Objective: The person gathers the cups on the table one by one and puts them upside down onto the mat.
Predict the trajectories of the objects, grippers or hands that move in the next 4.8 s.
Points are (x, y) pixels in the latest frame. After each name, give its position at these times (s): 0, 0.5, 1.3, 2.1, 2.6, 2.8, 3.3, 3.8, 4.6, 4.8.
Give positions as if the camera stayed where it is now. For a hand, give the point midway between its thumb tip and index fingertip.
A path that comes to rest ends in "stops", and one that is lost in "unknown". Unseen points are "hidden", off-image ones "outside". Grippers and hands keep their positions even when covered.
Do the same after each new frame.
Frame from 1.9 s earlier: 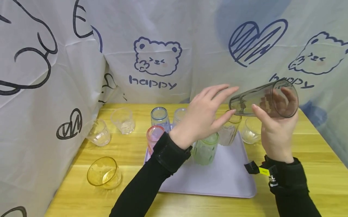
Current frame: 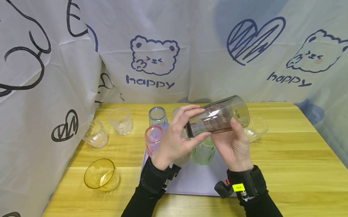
tall smoky gray glass: (218, 118) (219, 124) (224, 151) (224, 154) (239, 147) (244, 142) (240, 143) (232, 145) stops
left hand: (203, 122) (206, 127) (216, 145) (221, 147) (204, 136) (193, 134) (177, 137) (175, 139) stops
right hand: (221, 111) (233, 116) (218, 148) (216, 150) (229, 144) (233, 139) (229, 138) (222, 141) (227, 143) (226, 143)

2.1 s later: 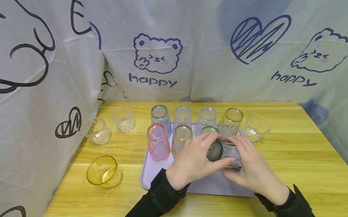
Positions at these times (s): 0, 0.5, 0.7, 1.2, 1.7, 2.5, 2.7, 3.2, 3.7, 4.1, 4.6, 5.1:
tall smoky gray glass: (226, 154) (241, 146) (246, 142) (242, 142) (234, 145) stops
left hand: (223, 146) (207, 135) (195, 133) (179, 135) (177, 138) (177, 140) (177, 140) (177, 140) (173, 138) (156, 141) (131, 147) (120, 155)
right hand: (218, 150) (231, 144) (235, 139) (232, 137) (224, 141) (229, 143) (229, 143) (228, 143) (238, 135) (233, 133) (186, 146) (149, 158)

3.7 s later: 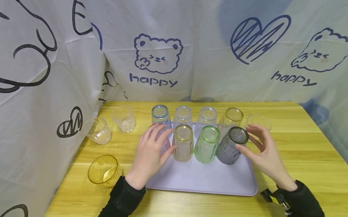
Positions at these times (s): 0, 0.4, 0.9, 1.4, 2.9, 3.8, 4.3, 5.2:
amber glass: (105, 171) (105, 171) (105, 171) (105, 171) (107, 169) (118, 167) (133, 163) (169, 147)
left hand: (173, 137) (156, 140) (132, 147) (121, 155) (119, 159) (125, 156) (133, 152) (159, 135)
right hand: (238, 135) (233, 133) (186, 145) (150, 157) (138, 162) (148, 158) (158, 153) (178, 139)

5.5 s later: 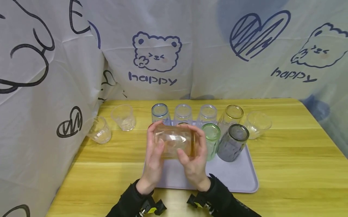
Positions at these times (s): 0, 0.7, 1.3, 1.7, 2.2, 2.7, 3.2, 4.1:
amber glass: (173, 142) (182, 141) (177, 146) (170, 151) (159, 164) (157, 168) (157, 169) (161, 168)
left hand: (162, 128) (167, 127) (154, 127) (146, 132) (145, 145) (147, 157) (149, 162) (151, 168)
right hand: (181, 135) (186, 134) (179, 138) (168, 146) (154, 159) (150, 164) (150, 165) (159, 164)

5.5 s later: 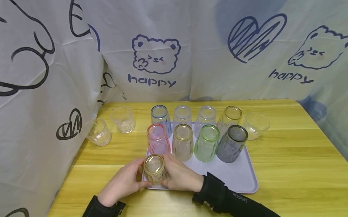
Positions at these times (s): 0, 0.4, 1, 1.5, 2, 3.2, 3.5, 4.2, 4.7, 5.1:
clear faceted glass: (123, 120) (123, 120) (123, 120) (123, 120) (123, 120) (129, 123) (130, 124) (129, 124) (131, 117) (141, 114)
left hand: (152, 170) (150, 169) (140, 154) (125, 132) (127, 111) (133, 113) (133, 114) (133, 114) (131, 107) (137, 104)
right hand: (159, 167) (159, 167) (162, 155) (162, 133) (155, 121) (154, 122) (153, 123) (158, 124) (166, 123) (173, 123)

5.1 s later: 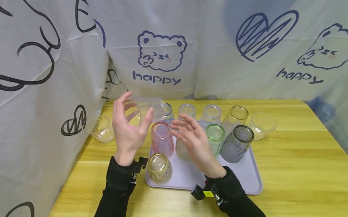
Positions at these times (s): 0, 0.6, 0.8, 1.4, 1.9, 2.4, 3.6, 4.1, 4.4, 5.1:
clear faceted glass: (147, 112) (172, 119) (174, 121) (186, 126) (187, 126) (191, 127) (190, 164) (186, 171) stops
left hand: (142, 102) (161, 109) (165, 110) (176, 114) (174, 113) (163, 117) (163, 156) (165, 160) stops
right hand: (178, 122) (188, 114) (188, 114) (189, 117) (191, 117) (193, 121) (181, 161) (180, 167) (178, 168) (177, 165)

